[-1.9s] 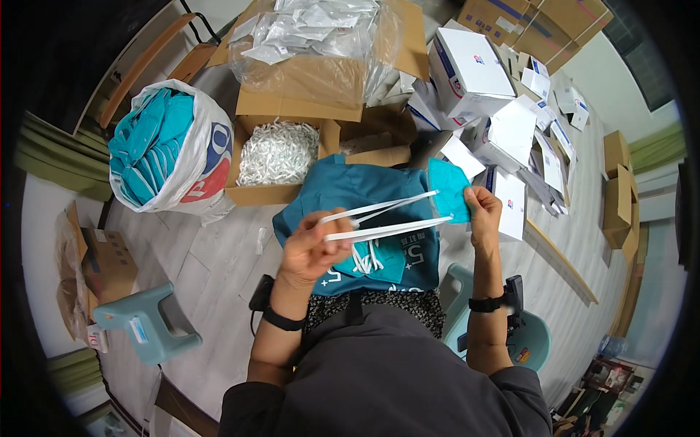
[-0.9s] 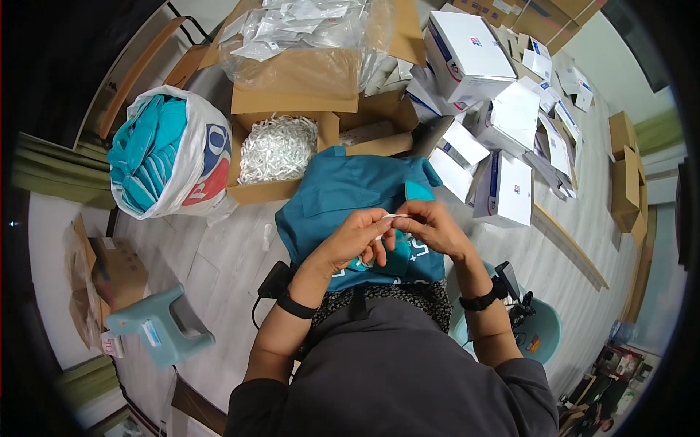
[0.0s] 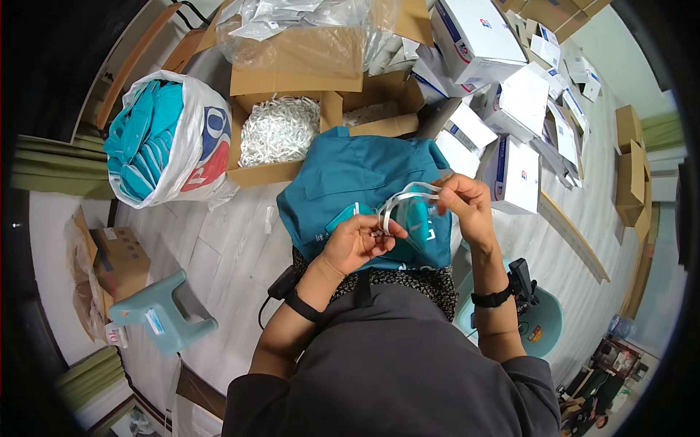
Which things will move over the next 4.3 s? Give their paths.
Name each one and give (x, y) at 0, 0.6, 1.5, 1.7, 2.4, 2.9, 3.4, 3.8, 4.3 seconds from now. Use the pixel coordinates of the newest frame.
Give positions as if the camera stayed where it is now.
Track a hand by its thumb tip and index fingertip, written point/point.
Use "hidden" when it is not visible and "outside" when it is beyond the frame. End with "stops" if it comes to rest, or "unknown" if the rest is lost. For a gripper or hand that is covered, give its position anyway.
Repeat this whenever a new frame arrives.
teal face mask: (343, 219) (354, 241) (408, 226) (415, 220) (413, 220) (440, 203) (404, 205) (379, 215) (373, 208)
left hand: (371, 215)/(389, 230) (354, 218)/(344, 216) (372, 214)/(375, 205) (376, 214)/(376, 205) (393, 240)/(389, 237) (340, 252)/(341, 261) (353, 206)/(360, 229) (362, 216)/(357, 239) (373, 224)/(370, 245)
right hand: (438, 192)/(438, 199) (468, 201)/(443, 182) (421, 209)/(419, 211) (430, 197)/(427, 200) (426, 193)/(424, 201) (457, 183)/(451, 184) (427, 181)/(434, 161) (393, 206)/(388, 171) (376, 231)/(385, 232)

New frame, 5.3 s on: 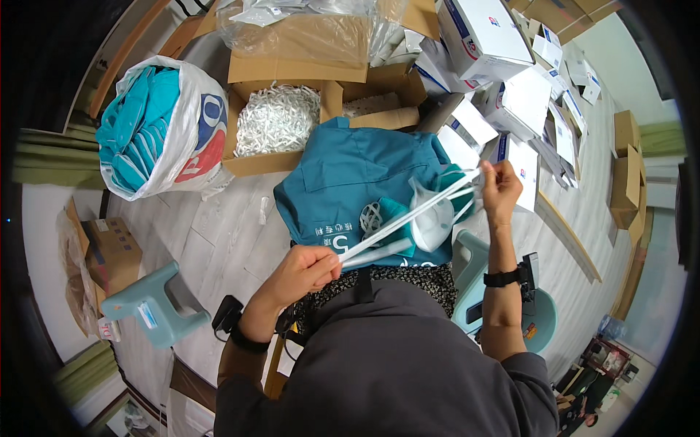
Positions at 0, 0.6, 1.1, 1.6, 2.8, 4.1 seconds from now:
teal face mask: (451, 181) (438, 174) hidden hidden hidden hidden
teal face mask: (427, 219) (416, 203) hidden hidden hidden hidden
teal face mask: (392, 223) (392, 223) (399, 219) (434, 181) (432, 184) hidden
left hand: (340, 257)/(338, 277) (348, 208)/(357, 224) (389, 209)/(381, 206) (392, 197)/(388, 192) (408, 235)/(399, 224) (340, 191)/(360, 229)
right hand: (483, 161)/(488, 177) (499, 176)/(486, 199) (465, 205)/(469, 199) (451, 179)/(450, 190) (451, 169)/(444, 182) (362, 211)/(349, 180)

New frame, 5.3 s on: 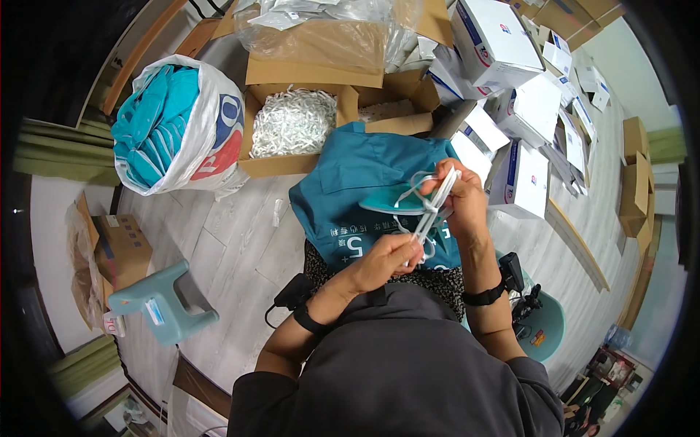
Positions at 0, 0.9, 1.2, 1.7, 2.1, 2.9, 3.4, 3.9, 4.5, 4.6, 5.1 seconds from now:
teal face mask: (394, 202) hidden hidden hidden hidden (371, 211) (389, 202) (414, 177) (406, 185) (403, 186) (397, 224)
small white plastic clips: hidden hidden hidden hidden hidden hidden hidden (361, 251) (379, 145) (392, 114) hidden
left hand: (416, 241)/(414, 263) (398, 202)/(399, 200) (389, 195)/(386, 186) (409, 204)/(407, 197) (413, 208)/(412, 201) (422, 221)/(420, 247) (384, 247)/(386, 264) (367, 204)/(377, 211) (374, 125)/(382, 136) (383, 104)/(383, 122) (379, 196)/(374, 183)
right hand: (439, 179)/(440, 177) (408, 194)/(406, 200) (411, 190)/(411, 200) (413, 189)/(418, 198) (416, 192)/(419, 196) (444, 177)/(442, 175) (448, 174)/(448, 178) (451, 184)/(450, 187) (410, 231)/(407, 230) (407, 231)/(405, 231) (370, 276)/(354, 271)

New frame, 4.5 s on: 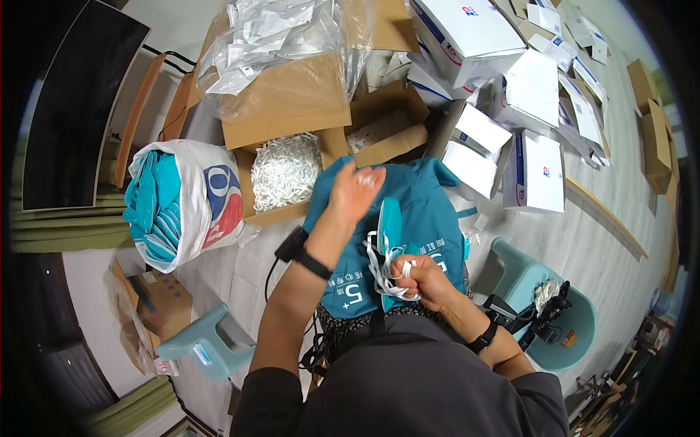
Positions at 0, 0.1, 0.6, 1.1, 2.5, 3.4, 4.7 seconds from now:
teal face mask: (390, 227) (387, 228) (389, 267) (380, 265) (350, 274) (348, 264) (360, 250)
small white plastic clips: (366, 180) (372, 144) hidden hidden hidden hidden hidden
white elastic strap: hidden hidden hidden hidden (416, 259) (391, 267) hidden
left hand: (355, 163)/(369, 169) (358, 139)/(367, 152) (372, 235)/(368, 220) (363, 252)/(364, 236) (352, 288)/(359, 294) (375, 278)/(377, 290) (361, 268)/(351, 277)
right hand: (402, 273)/(397, 273) (398, 273)/(395, 275) (367, 320)/(352, 318) (377, 324)/(371, 312) (429, 213)/(431, 217) (391, 245)/(400, 244) (367, 258)/(376, 255)

